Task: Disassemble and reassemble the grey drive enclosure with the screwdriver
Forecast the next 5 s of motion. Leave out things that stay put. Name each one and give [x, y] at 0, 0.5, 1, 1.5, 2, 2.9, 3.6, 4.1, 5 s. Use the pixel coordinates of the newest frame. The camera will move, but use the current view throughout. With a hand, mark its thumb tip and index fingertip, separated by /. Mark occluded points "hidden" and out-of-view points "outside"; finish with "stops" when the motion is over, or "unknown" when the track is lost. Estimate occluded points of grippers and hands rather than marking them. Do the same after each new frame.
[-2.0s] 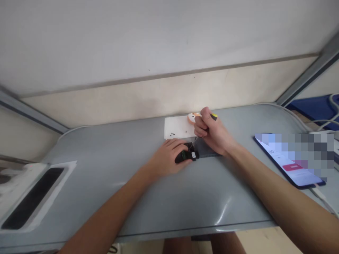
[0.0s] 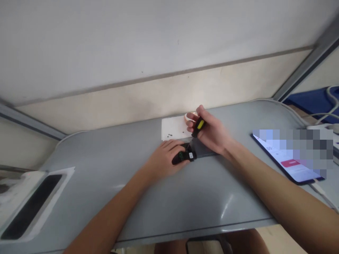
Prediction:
black and yellow screwdriver: [197, 130] [195, 130] [195, 129] [196, 130] [197, 128] [198, 127] [196, 127] [197, 127] [200, 122]
right hand: [200, 104]/[203, 119] [197, 107]/[203, 120] [200, 106]/[199, 114] [201, 104]/[198, 115] [204, 101]/[197, 115] [201, 104]/[200, 121] [203, 100]/[195, 114] [200, 103]/[197, 117] [211, 103]/[202, 116]

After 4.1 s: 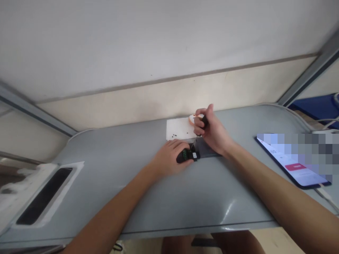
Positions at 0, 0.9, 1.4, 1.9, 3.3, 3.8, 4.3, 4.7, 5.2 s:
black and yellow screwdriver: [202, 126] [204, 122] [205, 120] [203, 123] [200, 124] [195, 127] [190, 131] [190, 131] [179, 133]
left hand: [192, 160]/[191, 151] [192, 160]/[190, 154] [194, 161]/[193, 153] [179, 142]/[181, 138] [180, 142]/[181, 143] [168, 139]/[173, 141] [168, 144]/[174, 149] stops
right hand: [206, 103]/[201, 117] [215, 104]/[206, 116] [222, 104]/[213, 114] [219, 104]/[210, 115] [214, 105]/[204, 117] [208, 108]/[200, 118] [201, 114]/[194, 121] [199, 115]/[193, 121] [177, 122]/[181, 129]

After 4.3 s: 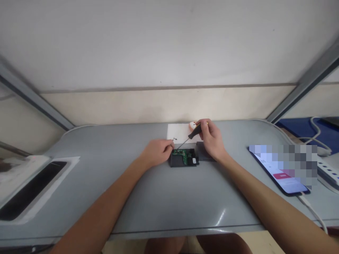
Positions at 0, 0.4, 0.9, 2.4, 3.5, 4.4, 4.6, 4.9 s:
black and yellow screwdriver: [192, 135] [192, 135] [183, 135] [185, 130] [183, 132] [183, 134] [187, 134] [182, 134]
right hand: [204, 120]/[196, 126] [202, 121]/[195, 127] [183, 125]/[186, 132] [192, 111]/[183, 120] [190, 113]/[185, 120] [189, 113]/[188, 123] [192, 112]/[191, 124] [187, 115]/[186, 126]

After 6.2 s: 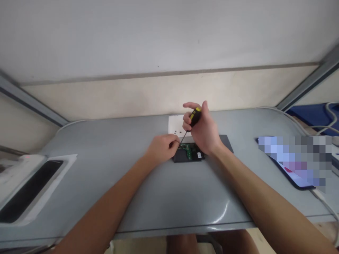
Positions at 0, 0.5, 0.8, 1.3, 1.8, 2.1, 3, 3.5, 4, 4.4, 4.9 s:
black and yellow screwdriver: [191, 125] [192, 127] [191, 127] [190, 125] [192, 126] [192, 124] [206, 117] [227, 142] [216, 147] [205, 149] [205, 123]
grey enclosure base with green circuit board: [188, 152] [188, 152] [188, 152] [188, 152] [188, 152] [188, 152] [188, 152] [189, 150] [192, 148] [192, 149] [198, 153]
grey vented enclosure cover: [220, 144] [220, 144] [220, 144] [220, 144] [220, 144] [220, 144] [220, 144] [217, 145] [205, 149] [195, 149] [200, 150]
left hand: [174, 142]/[179, 146] [175, 142]/[179, 147] [175, 142]/[178, 146] [174, 142]/[178, 146] [174, 142]/[179, 146] [174, 142]/[179, 146] [173, 145]/[178, 148] [179, 167]/[187, 141] [186, 163]/[189, 139] [188, 164]/[191, 136] [195, 160]/[192, 144]
right hand: [203, 98]/[190, 112] [201, 99]/[193, 114] [195, 101]/[194, 115] [197, 102]/[194, 116] [197, 103]/[198, 116] [203, 98]/[193, 111] [213, 93]/[210, 105] [224, 154]/[214, 135] [212, 158]/[203, 143] [200, 159]/[192, 142] [223, 104]/[208, 117]

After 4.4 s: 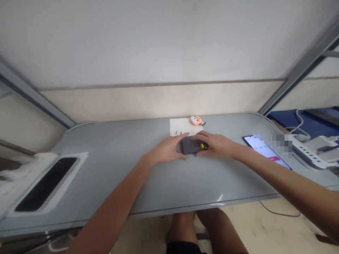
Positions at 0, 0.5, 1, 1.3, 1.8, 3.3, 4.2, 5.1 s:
black and yellow screwdriver: [202, 145] [201, 124] [200, 124] [202, 123] [204, 123] [203, 126] [201, 128] [207, 124]
grey vented enclosure cover: [194, 145] [198, 146] [193, 141] [192, 138] [192, 139] [194, 137] [194, 137] [189, 137]
left hand: [188, 159]/[190, 135] [194, 155]/[191, 142] [184, 140]/[181, 149] [181, 135]/[174, 147] [175, 131]/[177, 135] [185, 143]/[187, 134] [184, 142]/[187, 139] [178, 140]/[181, 138]
right hand: [198, 153]/[191, 140] [215, 109]/[204, 120] [208, 114]/[201, 123] [213, 112]/[204, 121] [212, 113]/[205, 122] [210, 113]/[206, 123] [207, 114]/[204, 124] [215, 114]/[210, 121]

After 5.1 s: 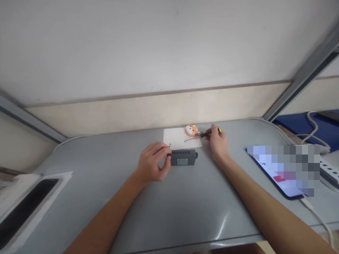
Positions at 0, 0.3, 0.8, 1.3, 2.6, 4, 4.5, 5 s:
grey enclosure base with green circuit board: [183, 159] [181, 158] [176, 157] [180, 158] [191, 162] [190, 158] [191, 157] [185, 153]
grey vented enclosure cover: [183, 153] [181, 153] [177, 152] [180, 153] [192, 159] [191, 162] [192, 161] [186, 156]
left hand: [170, 157]/[173, 156] [172, 158]/[177, 155] [177, 155]/[181, 149] [181, 155]/[185, 152] [188, 167]/[198, 160] [183, 160]/[183, 148] [183, 166]/[184, 157] [177, 156]/[178, 154]

